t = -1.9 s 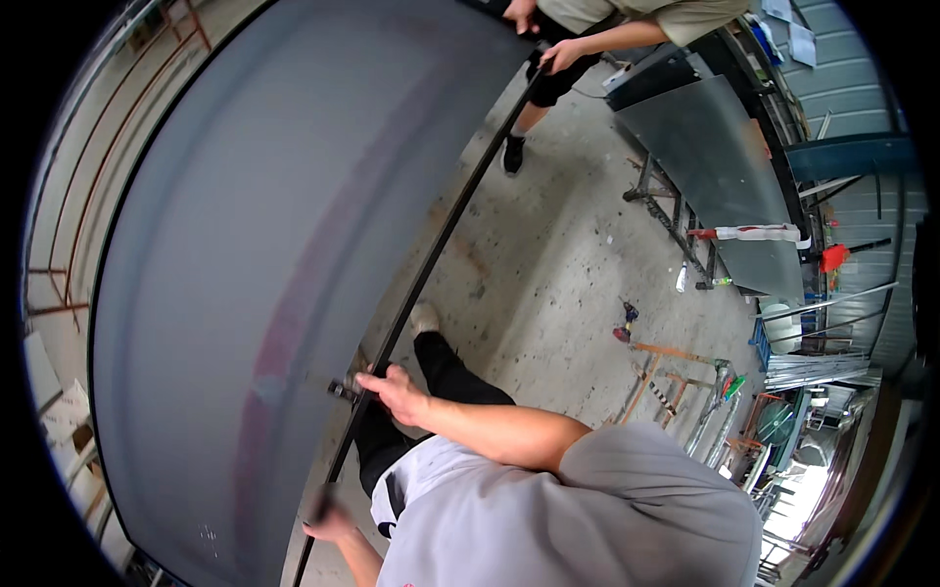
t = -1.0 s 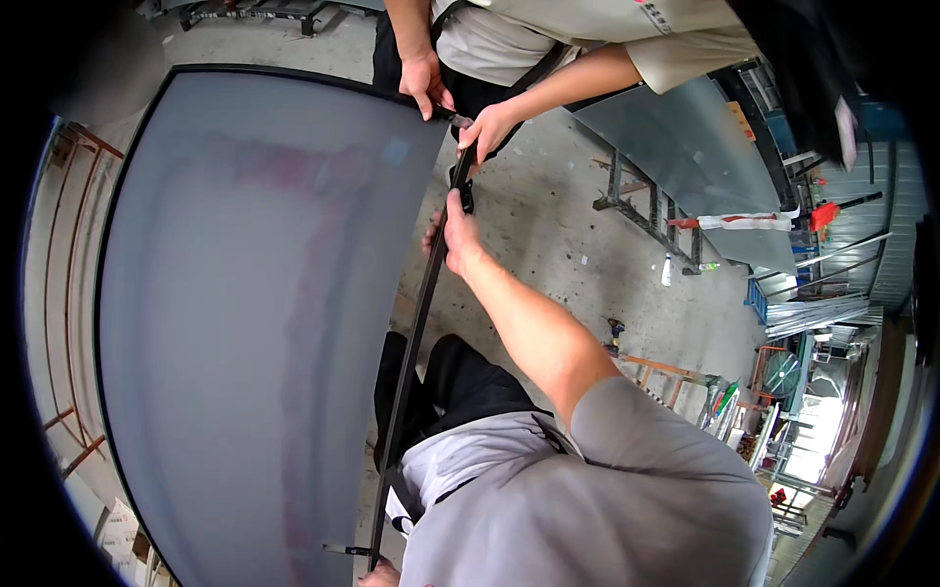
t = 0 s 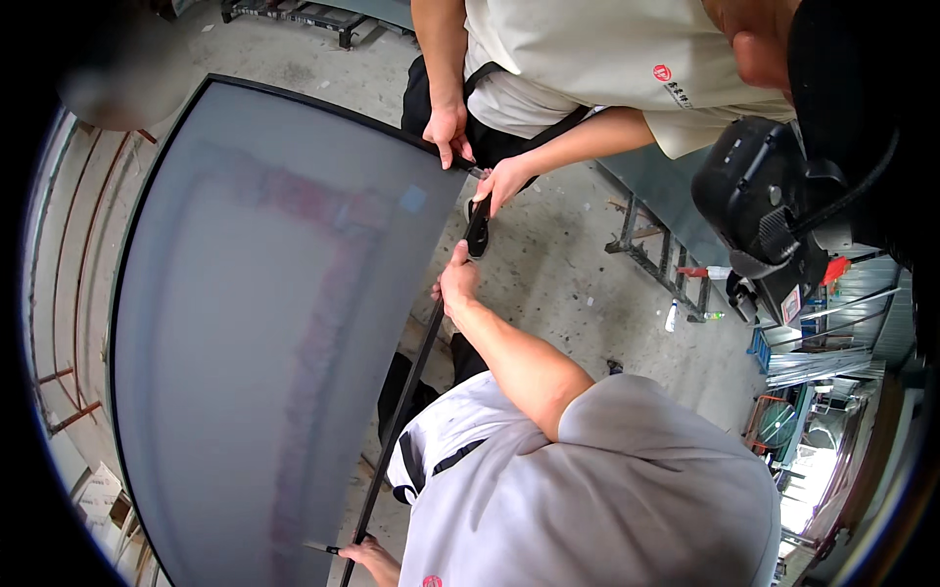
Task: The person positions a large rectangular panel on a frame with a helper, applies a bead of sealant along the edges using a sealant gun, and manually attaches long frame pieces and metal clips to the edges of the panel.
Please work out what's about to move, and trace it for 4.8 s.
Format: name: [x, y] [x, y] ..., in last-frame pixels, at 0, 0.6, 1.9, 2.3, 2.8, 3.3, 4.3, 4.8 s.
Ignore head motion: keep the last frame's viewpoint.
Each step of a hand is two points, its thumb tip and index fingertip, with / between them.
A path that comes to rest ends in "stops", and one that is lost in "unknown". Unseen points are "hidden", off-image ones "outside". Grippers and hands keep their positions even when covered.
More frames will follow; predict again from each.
long black frame bar: [402, 408] [391, 460] [343, 507] [326, 538] [324, 575] outside outside outside
left hand: [337, 545]/[351, 536] [394, 389]/[387, 373] outside outside outside outside stops
right hand: [463, 241]/[448, 269] [491, 234]/[471, 261] [367, 419]/[358, 424] [339, 480]/[339, 477] [324, 555]/[327, 548] outside outside outside

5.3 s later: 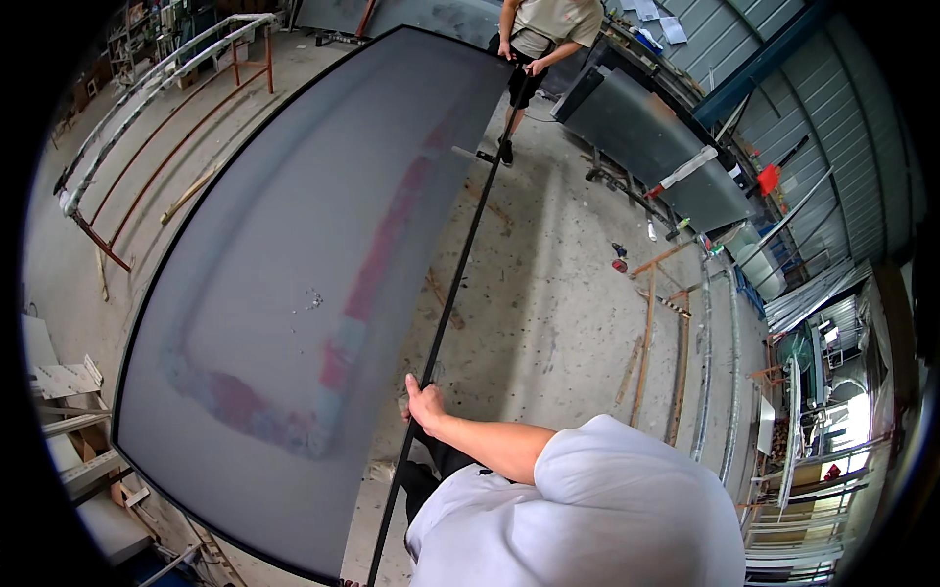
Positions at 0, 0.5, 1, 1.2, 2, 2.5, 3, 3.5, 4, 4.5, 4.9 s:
long black frame bar: [452, 296] [439, 293] [437, 287] [437, 288] [443, 290] [431, 295] [426, 286] [432, 288] [429, 257] [440, 240] [464, 178]
left hand: outside/[340, 580] [333, 582]/[338, 576] [326, 574]/[332, 570] [324, 574]/[331, 570] outside/[341, 583] outside/[337, 586] [308, 577]/[323, 574] outside [339, 562]/[354, 559] [365, 476]/[385, 474] [393, 380]/[416, 376]
right hand: [408, 375]/[413, 397] [394, 374]/[403, 394] [391, 372]/[396, 394] [391, 372]/[396, 393] [400, 372]/[404, 398] [392, 367]/[393, 390] [381, 361]/[393, 382] [382, 366]/[395, 388] [365, 387]/[379, 408] [404, 291]/[400, 315] [454, 186]/[447, 199]

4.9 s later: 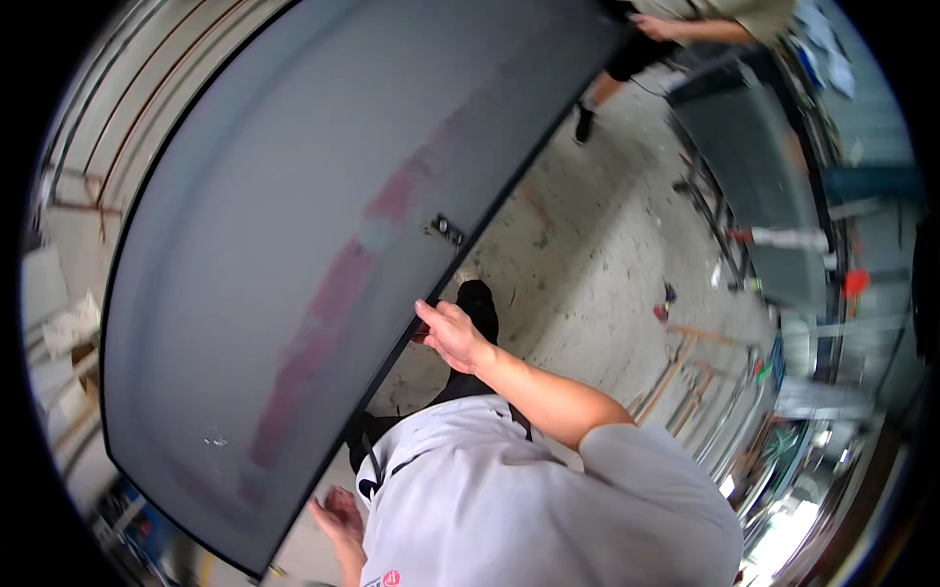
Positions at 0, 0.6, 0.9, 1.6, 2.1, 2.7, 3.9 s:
long black frame bar: [438, 291] [453, 282] [453, 285] [464, 283] [454, 278] [449, 271] [352, 274]
left hand: [307, 499]/[331, 493] [344, 424]/[346, 408] [347, 429]/[345, 412] [348, 423]/[348, 406] [342, 431]/[341, 412] [385, 362]/[386, 352] [456, 227]/[460, 227]
right hand: [416, 305]/[404, 315] [478, 233]/[465, 244] [477, 237]/[467, 248] [477, 240]/[468, 252] [505, 228]/[506, 229] [427, 240]/[437, 229] [411, 257]/[418, 315]

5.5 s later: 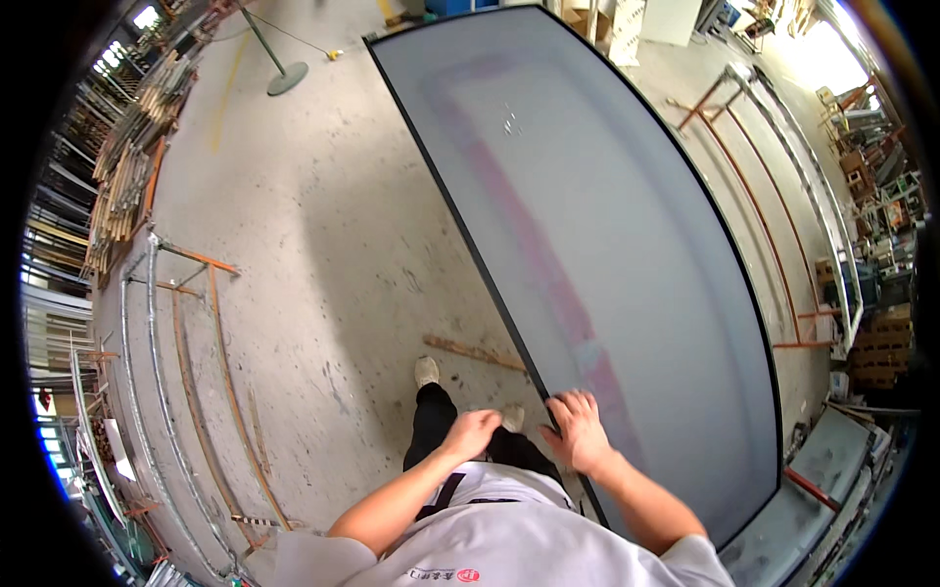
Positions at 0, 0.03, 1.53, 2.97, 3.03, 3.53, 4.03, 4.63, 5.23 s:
thin hex key: hidden hidden hidden hidden hidden outside [307, 4] [277, 73] [236, 250]
left hand: [494, 416]/[491, 421] [477, 410]/[477, 418] [301, 15]/[303, 16] outside outside outside [307, 6]/[308, 10] [280, 77]/[279, 80] [308, 206]/[308, 215]
right hand: [544, 429]/[550, 402] [540, 427]/[549, 404] [306, 11]/[307, 15] outside outside outside [306, 7]/[306, 7] [276, 76]/[278, 77] [221, 271]/[223, 276]

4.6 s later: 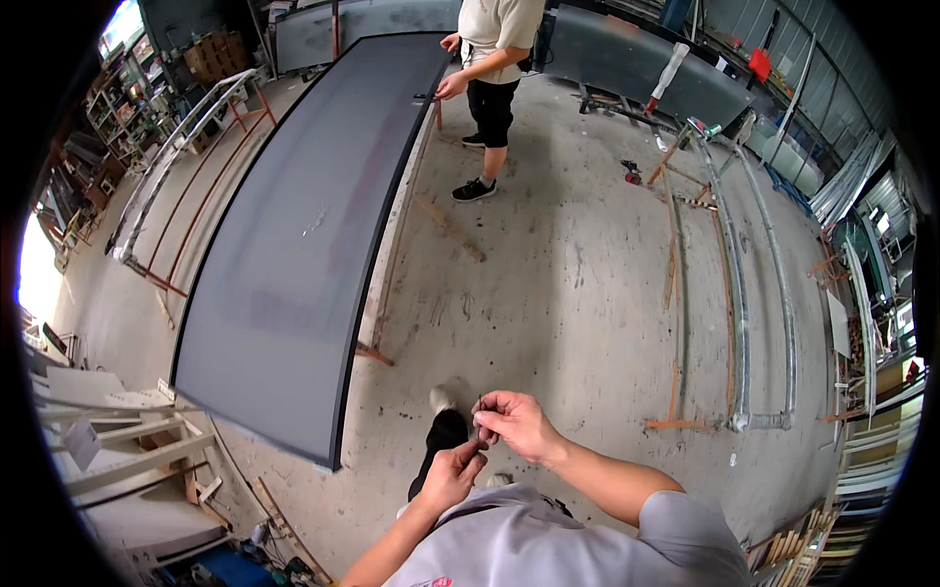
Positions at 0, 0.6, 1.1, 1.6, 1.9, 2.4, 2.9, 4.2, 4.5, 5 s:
long black frame bar: [389, 205] [389, 205] [389, 205] [451, 159] [452, 162] [453, 169] stops
thin hex key: [477, 426] [565, 182] [469, 53] [411, 83] [405, 93] [407, 105] [410, 104] stops
left hand: [479, 458]/[484, 458] [497, 212]/[502, 217] [457, 116]/[463, 114] [430, 124]/[439, 119] [428, 128]/[432, 123] [431, 137]/[432, 134] stops
right hand: [480, 414]/[477, 415] [580, 169]/[578, 166] [470, 54]/[464, 51] [405, 78]/[401, 80] [400, 90]/[395, 92] [402, 103]/[397, 105] [405, 101]/[400, 103] [412, 95]/[407, 96] stops

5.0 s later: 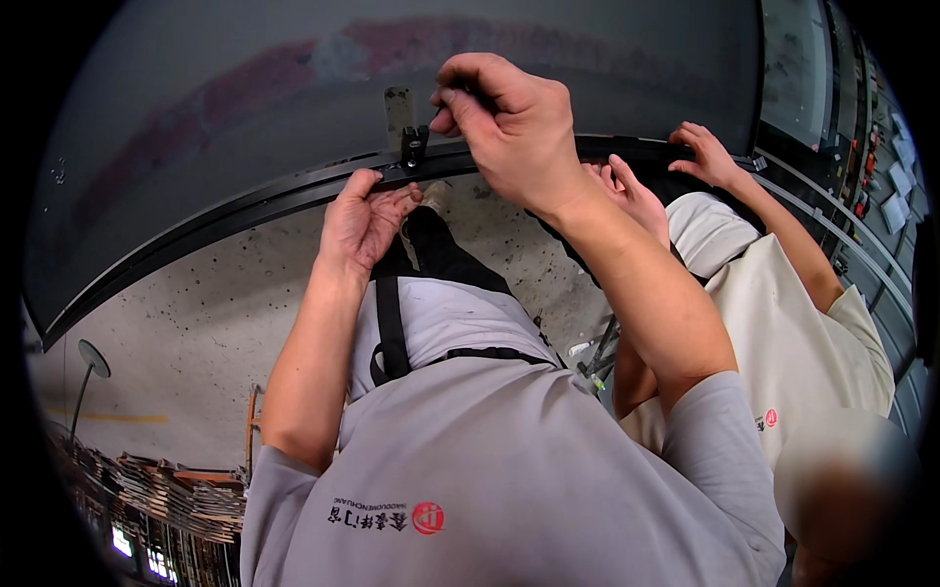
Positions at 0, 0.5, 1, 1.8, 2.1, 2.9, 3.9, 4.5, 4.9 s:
thin hex key: [436, 113] [436, 121] [423, 100] [418, 109] [429, 98] [422, 113] [417, 122] [421, 106] [416, 109]
right hand: [458, 93]/[449, 80] [453, 107]/[442, 90] [430, 79]/[413, 67] [425, 68]/[397, 85] [450, 60]/[426, 68] [437, 39]/[422, 71] [421, 73]/[425, 85] [457, 44]/[421, 72] [427, 80]/[412, 100]

